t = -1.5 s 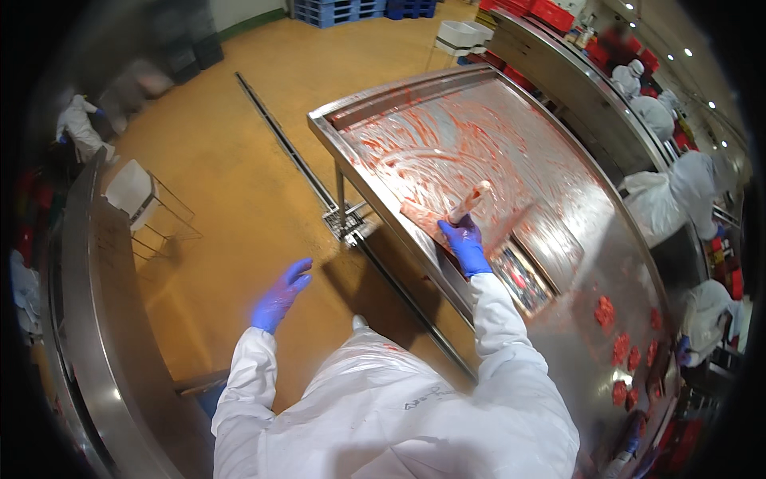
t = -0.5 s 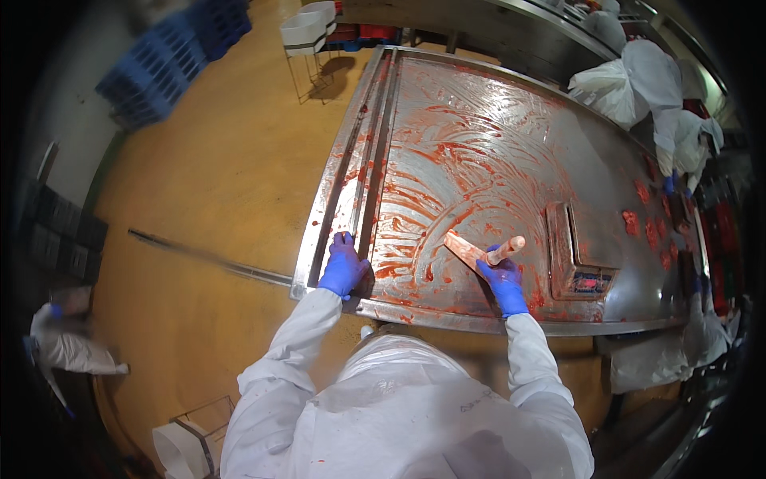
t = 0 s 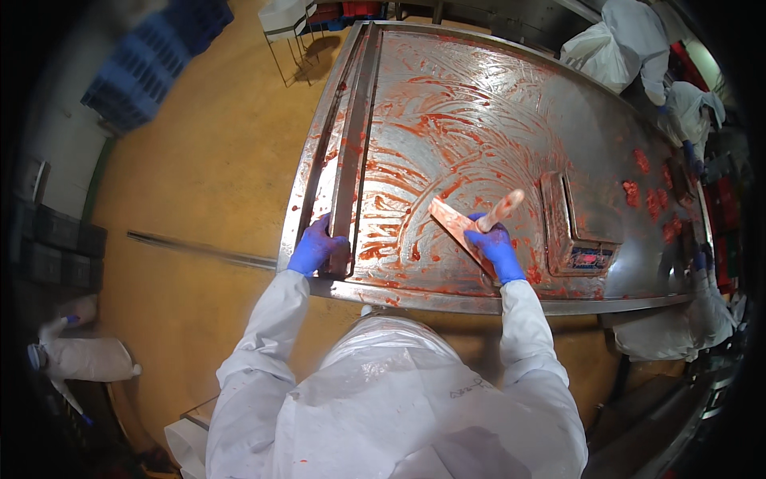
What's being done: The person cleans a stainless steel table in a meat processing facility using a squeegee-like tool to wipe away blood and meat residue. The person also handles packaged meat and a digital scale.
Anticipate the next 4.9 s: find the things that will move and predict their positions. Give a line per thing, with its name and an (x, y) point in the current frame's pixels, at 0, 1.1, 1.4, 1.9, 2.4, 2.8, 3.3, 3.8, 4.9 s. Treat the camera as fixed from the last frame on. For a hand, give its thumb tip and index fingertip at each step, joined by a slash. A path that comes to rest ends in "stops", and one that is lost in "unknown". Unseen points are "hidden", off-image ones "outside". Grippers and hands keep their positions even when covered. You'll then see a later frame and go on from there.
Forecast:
white hand squeegee: (474, 229) (405, 195) (379, 217) (383, 212) (354, 214) (351, 223) (464, 222) (341, 175) (391, 136)
long steel channel bar: (357, 141) (354, 137) (347, 132) (353, 128) (301, 146) (286, 150) (279, 140) (283, 137) (285, 118)
left hand: (343, 239)/(334, 218) (345, 240)/(325, 214) (335, 238)/(331, 223) (347, 232)/(347, 219) (265, 207)/(278, 176) (257, 205)/(273, 173) (247, 198)/(262, 167) (251, 201)/(264, 170) (242, 193)/(259, 166)
right hand: (465, 232)/(467, 222) (399, 186)/(398, 186) (377, 206)/(375, 209) (388, 203)/(380, 202) (355, 210)/(356, 211) (348, 218)/(356, 222) (462, 211)/(470, 212) (336, 170)/(344, 170) (387, 131)/(394, 135)

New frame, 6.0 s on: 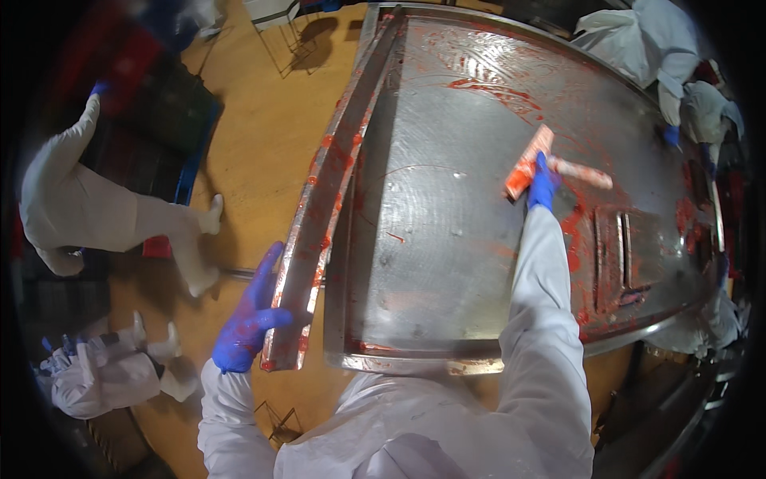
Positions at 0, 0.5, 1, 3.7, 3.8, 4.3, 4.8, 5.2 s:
white hand squeegee: (540, 162) (484, 211) (476, 243) (562, 233) (542, 234) (609, 273) (584, 295) (666, 292)
long steel channel bar: (332, 162) (342, 165) (361, 171) (397, 141) stops
steel digital scale: (621, 257) (621, 257) (621, 257) (503, 269) (482, 261) stops
left hand: (288, 321)/(288, 247) (305, 309)/(302, 247) (337, 318)/(329, 258) (460, 267)/(459, 248) (429, 245)/(415, 233) (410, 255)/(385, 219) (413, 339)/(381, 333) (464, 344)/(445, 348)
right hand: (539, 151)/(545, 155) (494, 209)/(497, 204) (463, 234)/(472, 230) (576, 226)/(565, 217) (555, 226)/(544, 216) (615, 266)/(610, 262) (582, 294)/(585, 287) (663, 285)/(664, 285)

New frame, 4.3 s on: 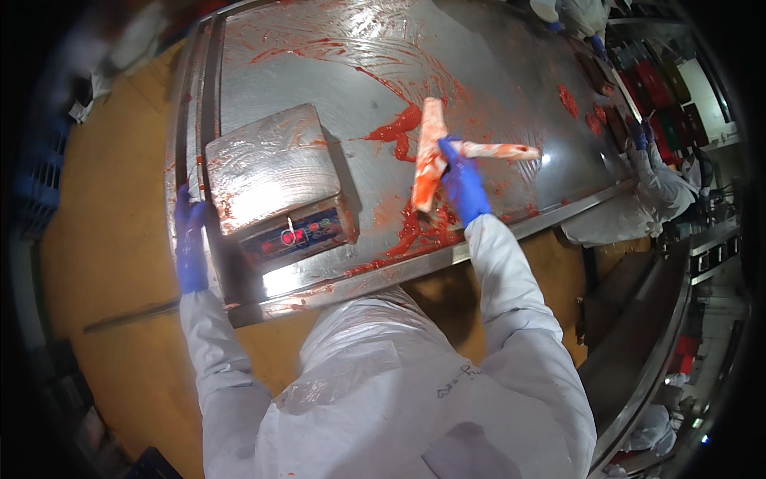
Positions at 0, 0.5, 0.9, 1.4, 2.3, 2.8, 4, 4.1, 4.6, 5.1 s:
white hand squeegee: (440, 152) (438, 191) (567, 168) (412, 168) (470, 181) (508, 135) (352, 119) (375, 89) (508, 104) (516, 136)
left hand: (208, 201)/(195, 184) (231, 272)/(200, 272) (293, 270)/(266, 275) (296, 267)/(266, 278) (301, 265)/(271, 276) (296, 271)/(268, 280) (310, 267)/(277, 268) stops
right hand: (441, 141)/(438, 142) (431, 190)/(436, 183) (559, 162)/(561, 162) (411, 165)/(409, 156) (465, 185)/(466, 178) (505, 136)/(506, 129) (354, 114)/(349, 111) (375, 86)/(370, 87) (511, 105)/(510, 107) (515, 133)/(516, 133)

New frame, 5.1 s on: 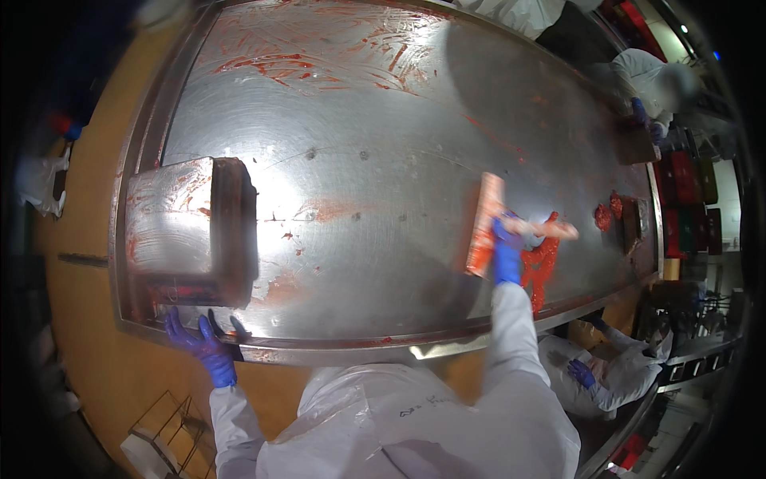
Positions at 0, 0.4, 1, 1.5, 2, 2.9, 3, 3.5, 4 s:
white hand squeegee: (496, 224) (489, 223) (114, 251) (80, 198) (70, 198) (147, 84) (151, 100) (197, 96) (210, 68)
long steel channel bar: (153, 126) (153, 126) (153, 126) (153, 126) (153, 126) (153, 126) (153, 126) (185, 109) (175, 74)
left hand: (202, 313)/(175, 306) (198, 327)/(171, 312) (110, 361)/(101, 348) (67, 300)/(67, 286) (57, 219)/(79, 200) (155, 54)/(174, 40) (181, 46)/(199, 21) (203, 45)/(218, 45) (191, 33)/(205, 36)
right hand: (495, 222)/(498, 220) (484, 222)/(495, 213) (104, 236)/(105, 234) (75, 182)/(77, 175) (70, 182)/(73, 175) (142, 81)/(154, 84) (148, 93)/(158, 102) (196, 87)/(205, 101) (207, 62)/(218, 70)

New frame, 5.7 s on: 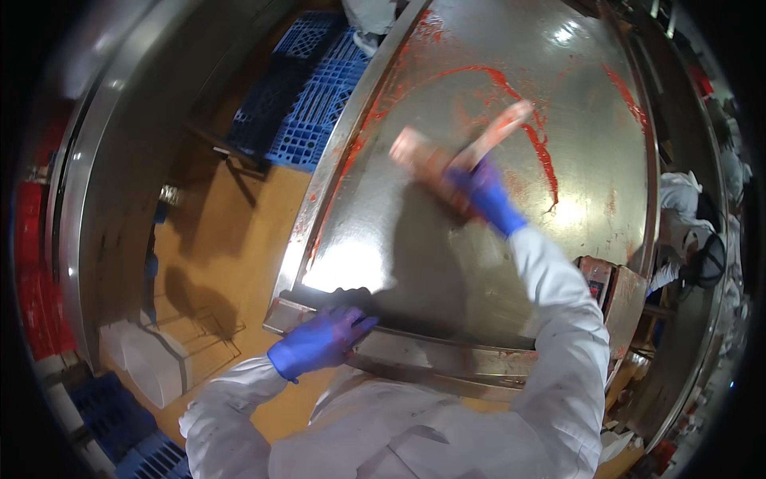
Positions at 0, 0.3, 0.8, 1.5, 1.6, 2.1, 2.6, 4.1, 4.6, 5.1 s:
white hand squeegee: (448, 171) (402, 181) (528, 218) (495, 252) (481, 263) (445, 278) (438, 166) (551, 42) (464, 206) (553, 46)
long steel channel bar: (419, 353) (421, 357) (442, 343) (487, 368) stops
left hand: (351, 352)/(374, 322) (351, 353)/(374, 323) (369, 333)/(394, 305) (293, 304)/(307, 291) (289, 304)/(306, 292) (305, 262)/(330, 249) (322, 108)/(345, 91) outside (475, 18)/(495, 9) (482, 25)/(506, 16)
right hand: (476, 148)/(484, 134) (403, 184)/(414, 154) (526, 208)/(533, 205) (490, 220)/(515, 220) (482, 228)/(501, 231) (449, 275)/(467, 275) (435, 165)/(457, 162) (554, 40)/(562, 49) (469, 203)/(472, 223) (554, 42)/(557, 50)

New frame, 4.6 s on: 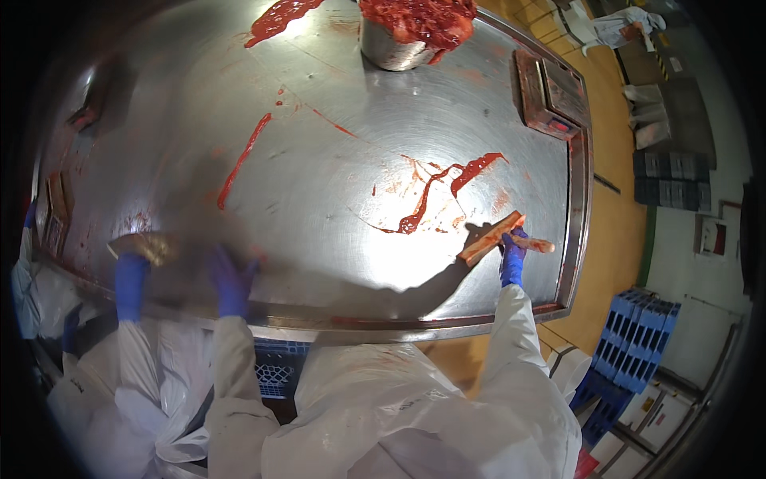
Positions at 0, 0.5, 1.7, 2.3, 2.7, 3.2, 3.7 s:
white hand squeegee: (503, 237) (277, 160) (313, 138) (330, 225) (178, 128) (397, 158) (226, 107)
left hand: (254, 266)/(217, 244) (259, 255)/(214, 223) (269, 260)/(221, 235) (176, 230)/(145, 209) (162, 228)/(132, 210) (162, 235)/(132, 218) unknown
right hand: (503, 235)/(512, 229) (271, 161)/(275, 150) (303, 135)/(312, 135) (330, 221)/(343, 218) (171, 123)/(183, 114) (401, 142)/(419, 146) (220, 97)/(232, 103)

